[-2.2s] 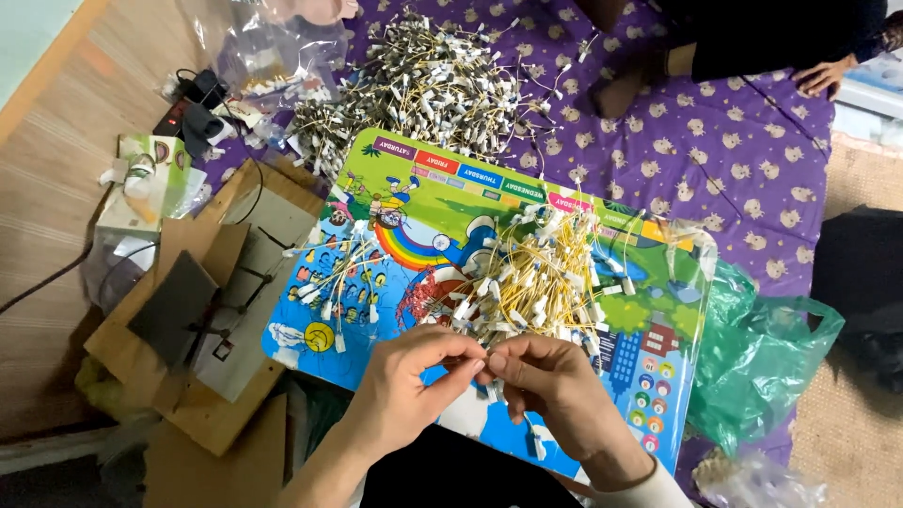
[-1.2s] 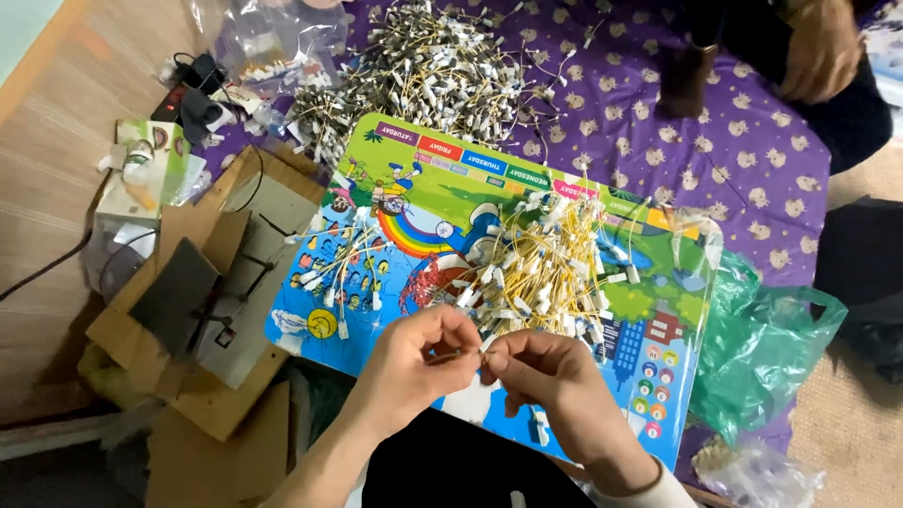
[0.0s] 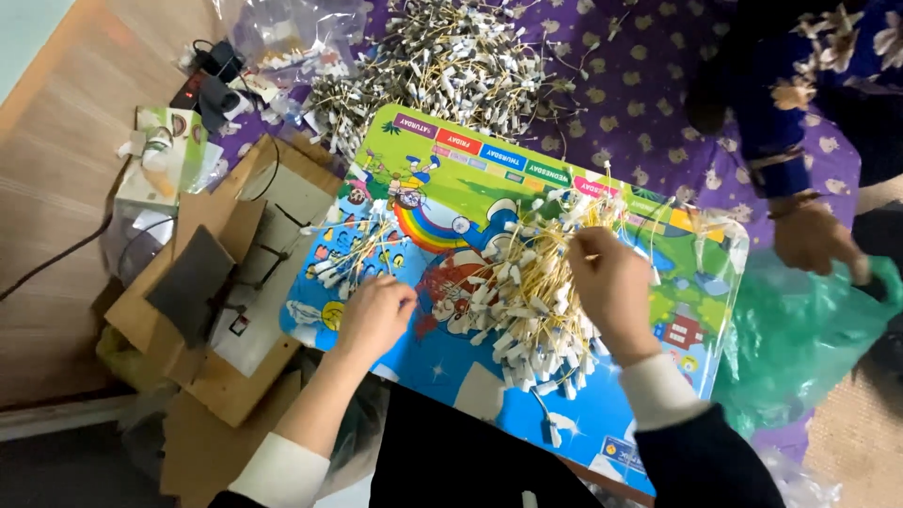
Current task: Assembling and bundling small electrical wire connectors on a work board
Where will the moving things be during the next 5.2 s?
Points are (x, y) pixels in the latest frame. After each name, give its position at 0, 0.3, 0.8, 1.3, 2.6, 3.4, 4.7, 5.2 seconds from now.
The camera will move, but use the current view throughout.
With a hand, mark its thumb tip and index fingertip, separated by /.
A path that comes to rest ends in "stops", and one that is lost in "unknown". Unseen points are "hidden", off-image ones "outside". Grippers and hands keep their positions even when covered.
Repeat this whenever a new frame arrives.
yellow wire with white connectors: (570, 254) (590, 272) (491, 344) (492, 335) (507, 377) (498, 370) hidden hidden
yellow wire with white connectors: hidden hidden hidden hidden hidden hidden (635, 270) (594, 312)
left hand: (412, 302)/(411, 303) (410, 317)/(406, 317) (488, 341)/(481, 348) (485, 342)/(492, 341) (499, 383)/(503, 376) (493, 385)/(497, 364) (418, 299)/(415, 295) (416, 305)/(412, 313)
right hand: (571, 247)/(573, 241) (597, 278)/(599, 263) (495, 342)/(485, 356) (500, 338)/(492, 346) (512, 377)/(503, 388) (498, 383)/(496, 397) (656, 253)/(650, 250) (610, 324)/(596, 314)

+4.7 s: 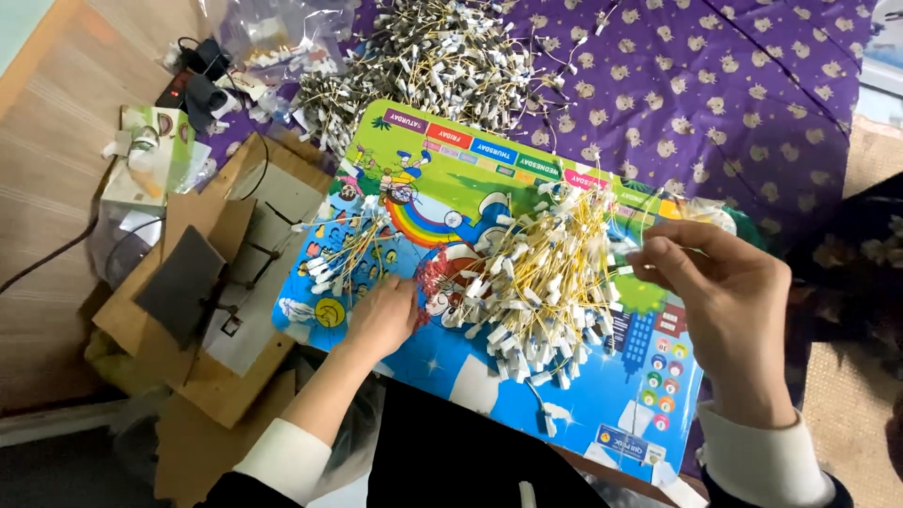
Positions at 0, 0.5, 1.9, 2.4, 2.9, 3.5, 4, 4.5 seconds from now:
yellow wire with white connectors: (631, 260) (591, 301) (481, 314) (483, 317) (494, 335) (496, 335) (485, 348) (356, 242)
left hand: (415, 296)/(411, 292) (412, 301)/(409, 310) (473, 322)/(489, 302) (477, 326)/(478, 321) (484, 334)/(492, 334) (485, 333)/(500, 332) (485, 355)/(490, 331) (366, 238)/(367, 235)
right hand: (651, 242)/(645, 240) (608, 313)/(594, 303) (477, 325)/(474, 338) (481, 324)/(480, 331) (497, 336)/(494, 345) (493, 338)/(487, 344) (490, 353)/(486, 366) (539, 327)/(533, 318)

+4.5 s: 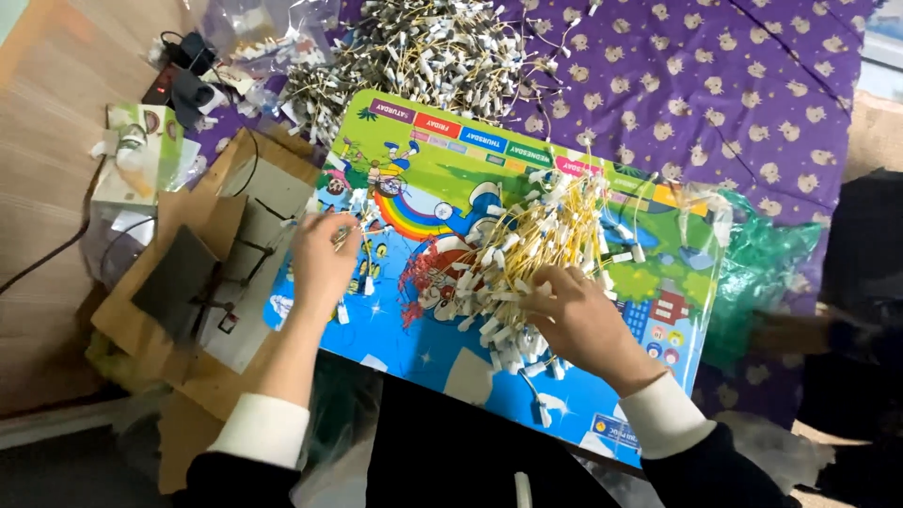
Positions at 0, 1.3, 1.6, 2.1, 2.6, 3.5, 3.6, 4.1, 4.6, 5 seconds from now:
yellow wire with white connectors: hidden (505, 315) (502, 319) (501, 325) (498, 321) (339, 244) (335, 247) hidden hidden hidden
yellow wire with white connectors: hidden hidden hidden hidden hidden hidden hidden (550, 305) (540, 312) (510, 321)
left hand: (353, 230)/(354, 227) (495, 317)/(503, 307) (493, 316)/(502, 308) (497, 315)/(508, 310) (487, 323)/(505, 310) (341, 244)/(336, 238) (344, 246)/(339, 237) (399, 308)/(398, 306) (389, 307)/(389, 310) (393, 313)/(388, 316)
right hand: (530, 315)/(524, 306) (516, 309)/(506, 311) (508, 318)/(502, 326) (502, 313)/(498, 330) (508, 319)/(505, 338) (543, 258)/(539, 252) (525, 289)/(527, 296) (554, 312)/(551, 301) (550, 320)/(547, 304) (517, 327)/(511, 316)

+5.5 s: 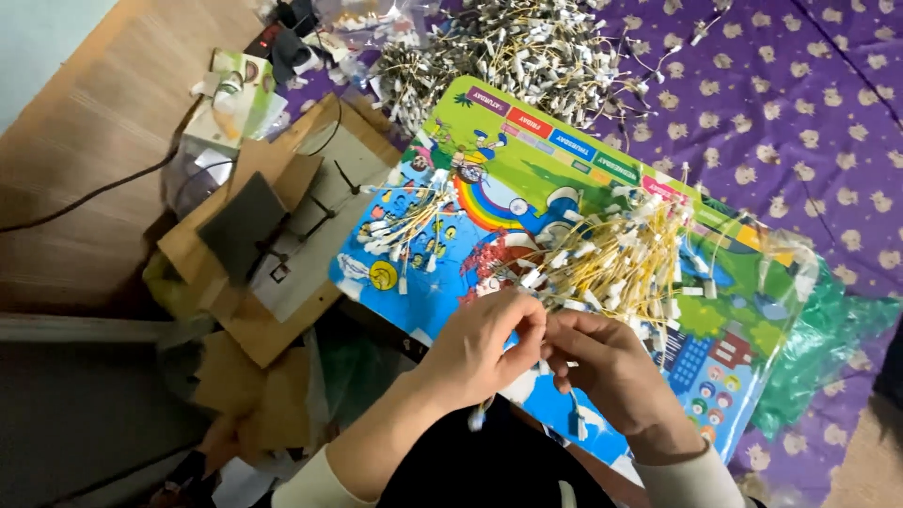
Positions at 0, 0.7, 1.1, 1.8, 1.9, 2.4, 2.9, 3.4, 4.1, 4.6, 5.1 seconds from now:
yellow wire with white connectors: (511, 378) (555, 329) (553, 331) (545, 336) (540, 339) hidden hidden hidden hidden hidden hidden
yellow wire with white connectors: hidden hidden hidden hidden hidden hidden (669, 301) (682, 320) (565, 310) (564, 333) (573, 331)
left hand: (539, 333)/(533, 336) (555, 331)/(552, 325) (549, 333)/(549, 328) (536, 337)/(547, 333) (536, 341)/(534, 331) (469, 290)/(472, 292) (461, 279)/(461, 277) (462, 272)/(461, 281) (556, 308)/(572, 306) (559, 334)/(558, 332) (569, 336)/(572, 331)
right hand: (549, 326)/(539, 343) (563, 328)/(550, 323) (561, 332)/(556, 350) (556, 336)/(548, 349) (547, 337)/(542, 354) (624, 319)/(619, 315) (671, 302)/(675, 296) (696, 324)/(694, 307) (559, 308)/(555, 317) (569, 329)/(555, 342) (571, 336)/(564, 343)

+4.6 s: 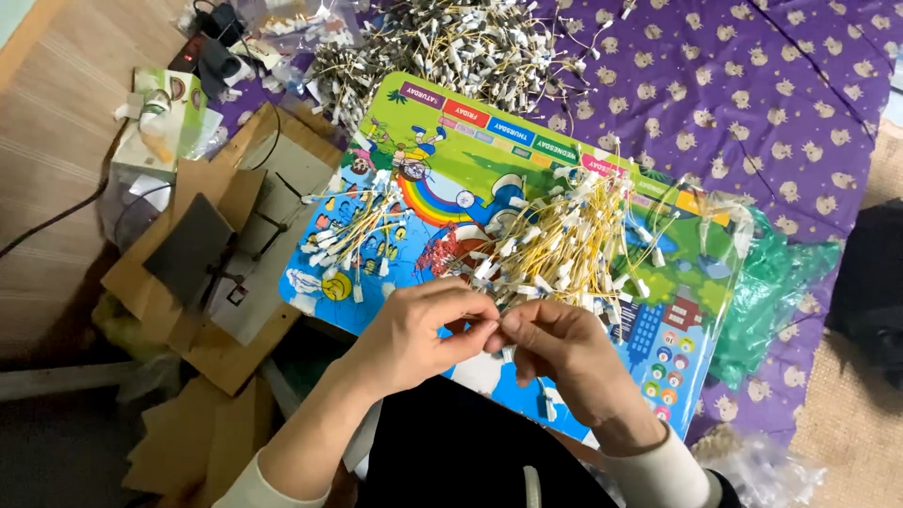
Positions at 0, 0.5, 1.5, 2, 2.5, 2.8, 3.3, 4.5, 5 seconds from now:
left hand: (493, 327)/(491, 325) (502, 328)/(503, 322) (498, 328)/(498, 325) (496, 340)/(499, 329) (501, 333)/(501, 323) (493, 337)/(503, 324) (492, 335)/(499, 313) (409, 276)/(405, 276) (435, 277)/(439, 280)
right hand: (508, 319)/(497, 333) (511, 325)/(506, 333) (515, 330)/(508, 336) (512, 336)/(508, 345) (512, 328)/(507, 338) (514, 330)/(509, 339) (517, 325)/(512, 333) (598, 337)/(597, 324) (600, 337)/(597, 328)

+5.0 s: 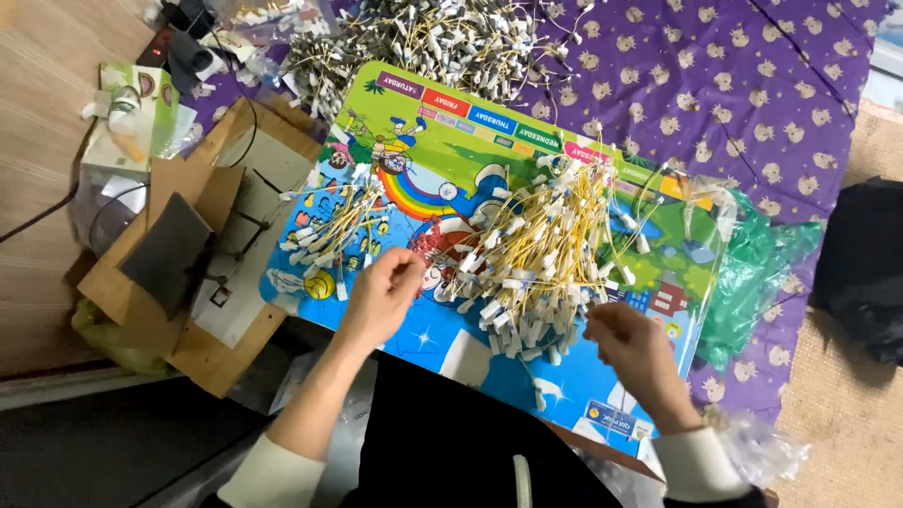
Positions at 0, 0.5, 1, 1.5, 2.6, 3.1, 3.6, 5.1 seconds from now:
yellow wire with white connectors: (584, 322) (531, 334) (523, 345) (522, 350) (523, 354) (515, 343) (512, 349) hidden
left hand: (420, 271)/(424, 274) (522, 327)/(533, 321) (521, 343)/(518, 341) (512, 345)/(509, 354) (509, 342)/(511, 341) (504, 342)/(512, 338) (501, 352)/(511, 342) (477, 307)/(474, 309)
right hand: (589, 326)/(586, 317) (539, 325)/(530, 334) (521, 362)/(509, 328) (540, 348)/(524, 353) (527, 345)/(523, 358) (519, 342)/(518, 354) (518, 348)/(514, 360) (579, 347)/(581, 367)

